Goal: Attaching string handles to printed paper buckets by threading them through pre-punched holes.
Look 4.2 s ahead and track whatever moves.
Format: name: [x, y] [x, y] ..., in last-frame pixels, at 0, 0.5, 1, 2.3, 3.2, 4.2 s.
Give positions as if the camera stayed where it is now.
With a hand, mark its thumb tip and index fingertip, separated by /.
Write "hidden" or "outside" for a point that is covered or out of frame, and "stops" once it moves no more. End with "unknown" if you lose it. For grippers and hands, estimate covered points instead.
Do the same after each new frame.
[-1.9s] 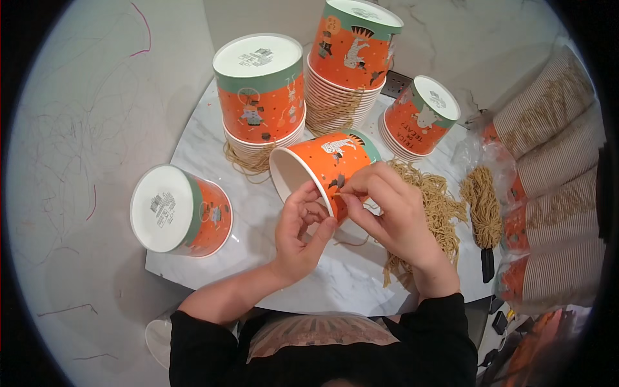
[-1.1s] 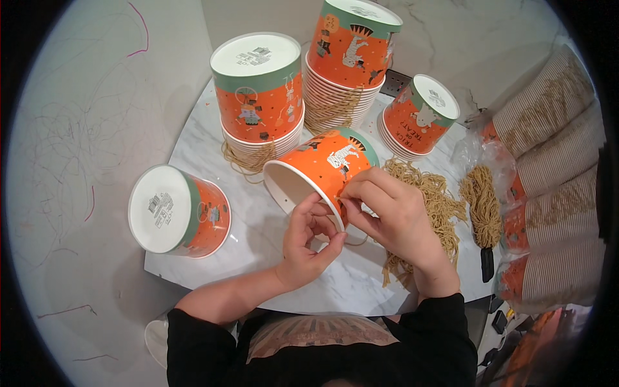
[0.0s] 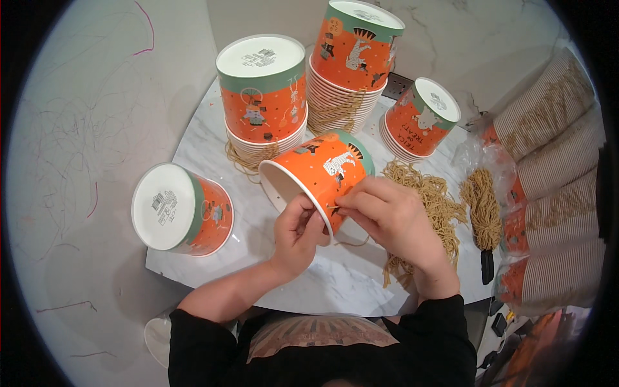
orange printed paper bucket: [317, 180] [302, 218] [332, 264] [345, 289] [340, 273] [337, 274]
tan string handle: [353, 245] [344, 216] [335, 234] [315, 194] [312, 206] [315, 200]
left hand: [318, 210]/[325, 202] [320, 241]/[316, 232] [324, 241]/[324, 242] [301, 165]/[322, 158] [302, 188]/[309, 174] [301, 194]/[306, 155]
right hand: [348, 214]/[344, 203] [357, 235]/[344, 197] [340, 246]/[331, 217] [337, 243]/[334, 238] [344, 193]/[341, 188] [334, 203]/[327, 197]

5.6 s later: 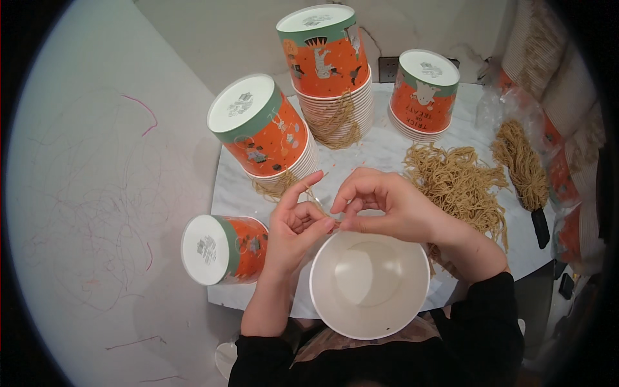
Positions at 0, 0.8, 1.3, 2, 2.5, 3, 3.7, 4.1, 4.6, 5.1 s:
left hand: [332, 221]/[316, 175] [318, 217]/[288, 165] [301, 208]/[302, 178] [327, 215]/[335, 208] [325, 209]/[332, 210] [331, 211]/[334, 220] [327, 217]/[330, 217] [326, 212]/[329, 214] [327, 217]/[330, 219] [328, 217]/[325, 214]
right hand: [346, 228]/[339, 218] [344, 230]/[343, 223] [345, 233]/[339, 229] [346, 228]/[342, 224] [349, 225]/[342, 224] [349, 232]/[346, 228] [345, 229]/[346, 218] [341, 226]/[345, 218] [346, 226]/[343, 223] [343, 228]/[343, 222]

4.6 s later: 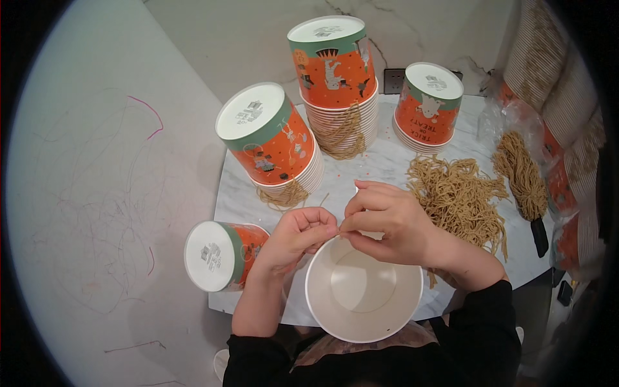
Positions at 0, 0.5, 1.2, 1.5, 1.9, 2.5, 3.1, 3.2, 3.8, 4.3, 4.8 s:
orange printed paper bucket: [364, 285] [363, 287] [365, 292] [364, 289] [367, 279] [380, 277] [375, 281] [378, 282] [407, 271] [401, 282] [402, 282]
tan string handle: [339, 231] [335, 230] [342, 232] [343, 231] [345, 218] [349, 217] [341, 228] [343, 232] [361, 237] stops
left hand: [333, 226]/[336, 228] [334, 226]/[331, 222] [339, 229]/[341, 220] [338, 229]/[340, 218] [340, 216]/[339, 208] [339, 216]/[336, 211] [334, 224]/[333, 219] [335, 226]/[336, 222] [347, 233]/[353, 232] [348, 225]/[356, 227] [349, 226]/[355, 226]
right hand: [352, 235]/[350, 232] [350, 237]/[349, 231] [349, 236]/[352, 229] [351, 233]/[354, 225] [353, 215]/[354, 209] [356, 211]/[357, 212] [357, 236]/[357, 226] [360, 236]/[357, 228] [376, 241]/[368, 225] [372, 244]/[365, 230] [377, 237]/[380, 227]

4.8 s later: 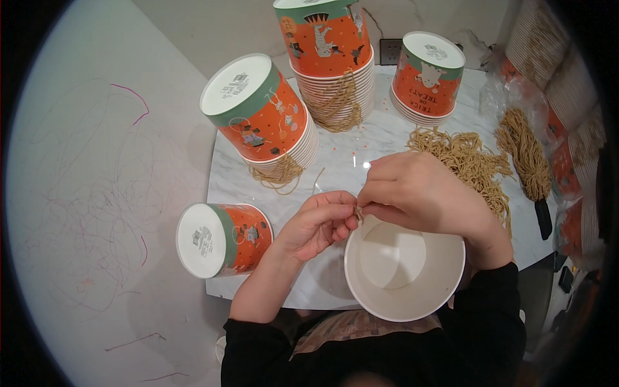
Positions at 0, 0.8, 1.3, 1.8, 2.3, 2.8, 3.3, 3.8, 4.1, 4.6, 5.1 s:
tan string handle: [359, 214] [355, 216] [356, 219] [364, 228] [365, 209] [356, 204] [361, 207] [356, 234] [353, 231] [357, 214] [355, 213]
left hand: [346, 203]/[353, 202] [347, 207]/[349, 203] [356, 216]/[359, 203] [357, 234]/[360, 225] [361, 210]/[355, 206] [356, 205]/[351, 196] [356, 208]/[353, 204] [347, 230]/[357, 230] [344, 224]/[366, 222] [347, 214]/[352, 202] [346, 210]/[350, 206]
right hand: [377, 214]/[380, 203] [371, 216]/[372, 205] [370, 220]/[372, 209] [372, 225]/[371, 215] [375, 209]/[374, 200] [364, 205]/[364, 198] [374, 209]/[376, 199] [371, 233]/[378, 223] [368, 231]/[373, 220] [367, 209]/[369, 201] [364, 218]/[372, 205]

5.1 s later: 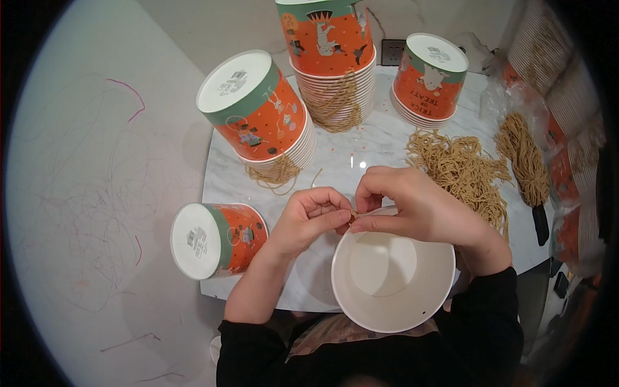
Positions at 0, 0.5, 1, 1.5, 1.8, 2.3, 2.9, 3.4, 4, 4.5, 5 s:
tan string handle: [354, 217] [358, 218] [361, 224] [357, 227] [354, 223] [350, 219] [352, 216] [345, 210] [347, 210] [343, 201] [336, 197]
left hand: [344, 213]/[348, 209] [348, 223]/[345, 212] [353, 227]/[356, 223] [344, 228]/[343, 224] [346, 223]/[347, 220] [342, 215]/[345, 215] [336, 212]/[338, 207] [335, 205]/[333, 201] [334, 203]/[332, 201] [336, 197]/[335, 192] [324, 184]/[324, 183]
right hand: [363, 222]/[371, 209] [379, 221]/[384, 213] [377, 228]/[384, 219] [380, 232]/[386, 222] [367, 230]/[377, 220] [365, 229]/[369, 220] [370, 224]/[376, 217] [364, 215]/[368, 209] [365, 218]/[370, 211] [348, 209]/[350, 207] [344, 194]/[345, 197]

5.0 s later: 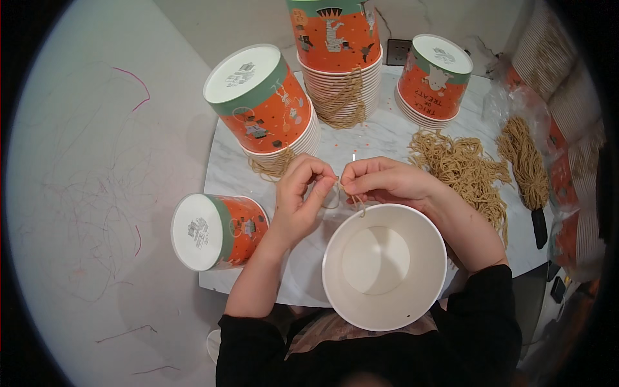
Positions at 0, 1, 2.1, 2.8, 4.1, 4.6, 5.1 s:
orange printed paper bucket: [384, 267] [354, 274] [347, 265] [372, 202] [372, 202] [380, 171] [369, 152]
tan string handle: [339, 192] [340, 199] [418, 183] [392, 185] [408, 193] [407, 186] [420, 232]
left hand: [328, 178]/[327, 177] [337, 175]/[338, 166] [331, 212]/[337, 192] [363, 202]/[353, 144] [372, 233]/[367, 229] [378, 217]/[377, 165] [382, 209]/[380, 160]
right hand: [347, 188]/[348, 192] [340, 182]/[337, 205] [532, 85]/[525, 88] [413, 184]/[415, 196] [424, 192]/[424, 183] [429, 191]/[429, 182] [415, 181]/[419, 170]

